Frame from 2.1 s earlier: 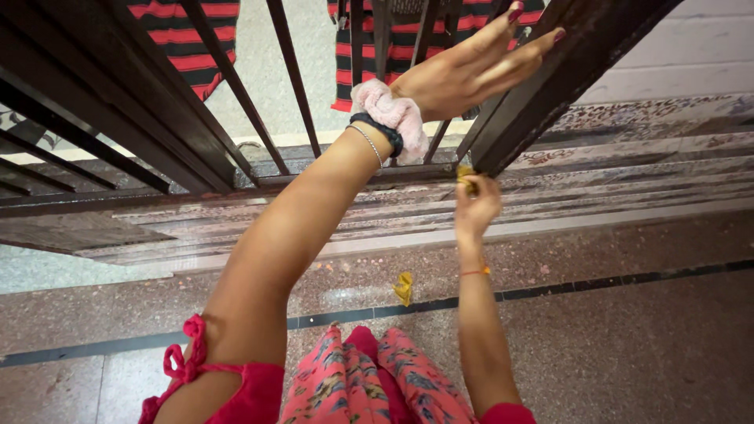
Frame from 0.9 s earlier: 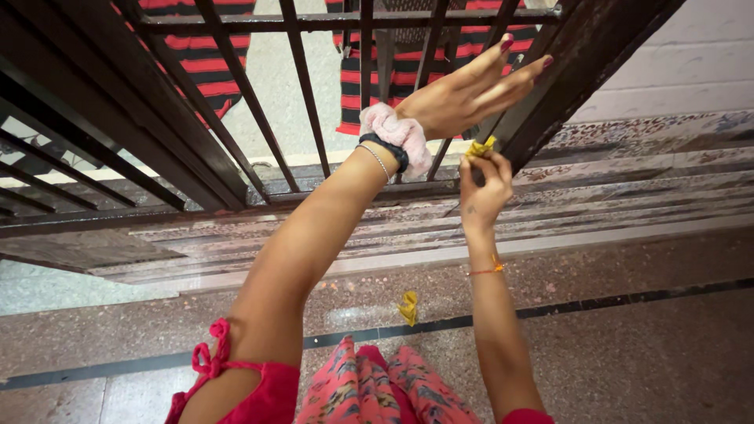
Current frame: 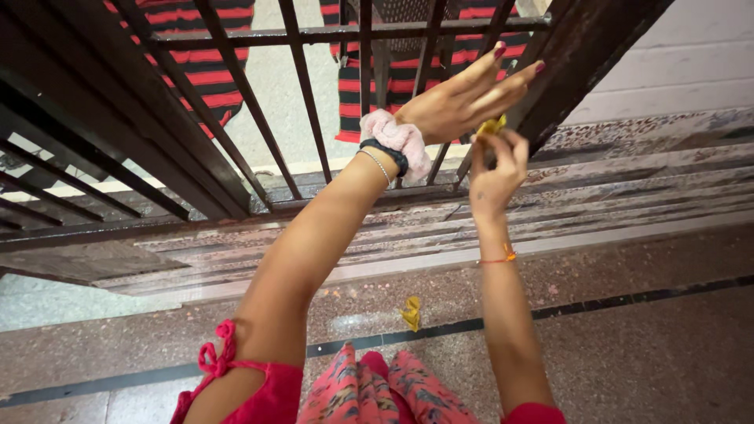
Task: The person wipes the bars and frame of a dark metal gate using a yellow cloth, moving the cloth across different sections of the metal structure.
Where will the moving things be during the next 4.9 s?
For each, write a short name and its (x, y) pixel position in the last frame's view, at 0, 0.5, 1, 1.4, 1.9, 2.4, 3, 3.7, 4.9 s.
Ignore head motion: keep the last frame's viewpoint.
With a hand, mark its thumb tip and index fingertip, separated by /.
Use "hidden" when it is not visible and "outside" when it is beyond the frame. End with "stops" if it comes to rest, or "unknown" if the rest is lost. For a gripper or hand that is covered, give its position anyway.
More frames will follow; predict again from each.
small yellow cloth: (490, 127) (479, 150) (474, 154) (498, 126) (508, 116) (470, 165) (471, 162) (519, 111) (468, 101)
left hand: (488, 100)/(526, 76) (486, 95)/(527, 80) (482, 97)/(523, 80) (489, 104)/(522, 79) (487, 105)/(519, 83) (480, 96)/(526, 79) (478, 96)/(527, 79) (479, 123)/(506, 96) (409, 94)/(433, 64)
right hand: (475, 141)/(485, 134) (465, 159)/(471, 153) (462, 166)/(465, 160) (484, 137)/(494, 132) (486, 130)/(493, 123) (456, 175)/(461, 173) (456, 172)/(462, 167) (495, 129)/(499, 125) (458, 114)/(467, 108)

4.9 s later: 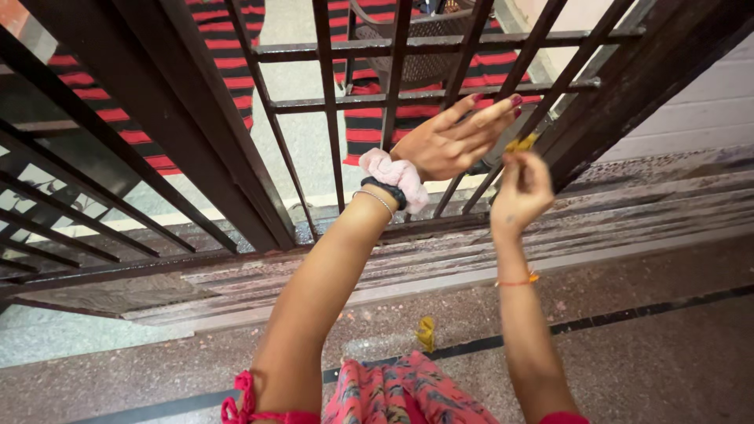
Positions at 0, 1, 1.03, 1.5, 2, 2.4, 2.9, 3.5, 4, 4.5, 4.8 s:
small yellow cloth: (521, 144) (522, 138) (529, 128) (514, 148) (511, 154) (513, 151) (515, 148) (496, 173) (491, 182) (486, 186) (505, 157)
left hand: (479, 143)/(502, 117) (477, 143)/(496, 123) (477, 143)/(497, 123) (477, 144)/(496, 127) (478, 143)/(489, 128) (478, 145)/(494, 130) (476, 143)/(490, 129) (473, 142)/(485, 131) stops
right hand: (511, 154)/(519, 150) (511, 143)/(518, 141) (517, 137)/(524, 134) (504, 153)/(511, 152) (499, 159)/(506, 157) (499, 158)/(508, 155) (503, 155)/(509, 153) (488, 179)/(493, 176) (484, 187)/(490, 182) (479, 191)/(486, 185) (494, 170)/(497, 165)

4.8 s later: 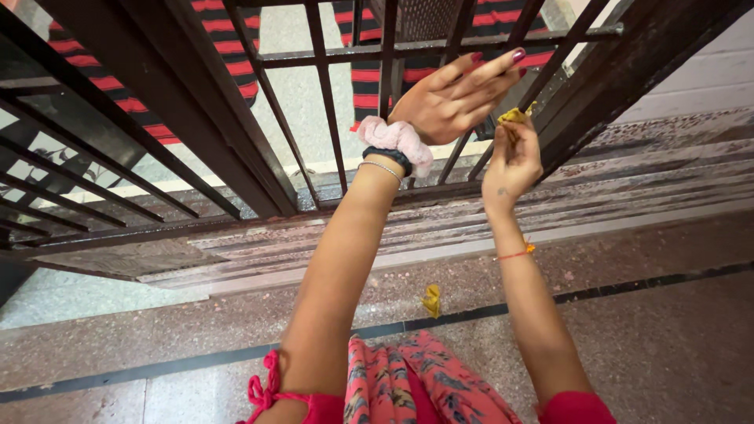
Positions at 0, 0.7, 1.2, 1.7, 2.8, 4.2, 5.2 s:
small yellow cloth: (512, 118) (476, 175) (481, 184) (461, 175) (480, 169) (436, 172) (428, 174)
left hand: (475, 101)/(489, 87) (472, 100)/(487, 87) (470, 97)/(487, 87) (466, 104)/(486, 89) (469, 102)/(493, 84) (469, 100)/(490, 87) (531, 386)/(572, 350)
right hand: (500, 132)/(504, 127) (469, 185)/(475, 181) (477, 187)/(487, 185) (447, 203)/(447, 189) (461, 207)/(468, 186) (427, 213)/(424, 193) (426, 214)/(421, 193)

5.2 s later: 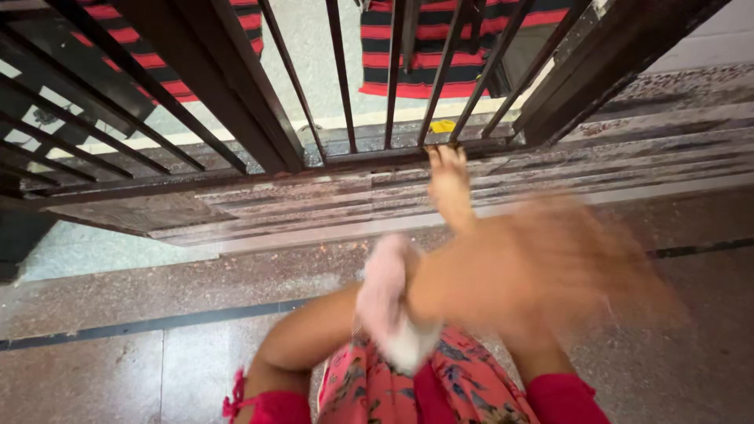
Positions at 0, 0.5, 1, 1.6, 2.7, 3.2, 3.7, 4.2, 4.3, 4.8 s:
small yellow cloth: (442, 127) (436, 126) (455, 125) (447, 123) (487, 117) (482, 120) hidden hidden hidden hidden
left hand: (539, 326)/(585, 291) outside/(524, 394) (471, 325)/(510, 260) (487, 76)/(534, 30) (494, 63)/(527, 21) (492, 67)/(521, 26) (489, 68)/(518, 29) (487, 68)/(517, 28) (487, 66)/(513, 25) (490, 67)/(524, 24)
right hand: (437, 170)/(433, 147) (430, 171)/(426, 147) (441, 170)/(443, 145) (451, 168)/(444, 147) (465, 170)/(472, 144) (467, 168)/(473, 142) (400, 174)/(398, 151) (407, 171)/(402, 168) (393, 174)/(380, 158) (401, 167)/(395, 158)

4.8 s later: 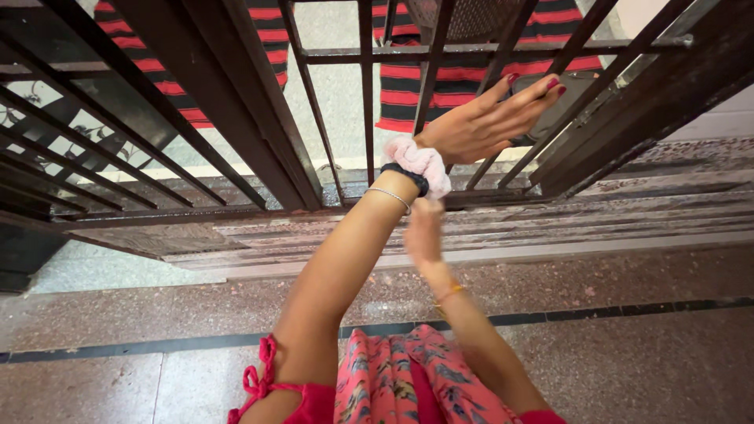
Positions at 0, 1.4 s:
right hand: (415, 214)/(409, 205) (461, 209)/(459, 195)

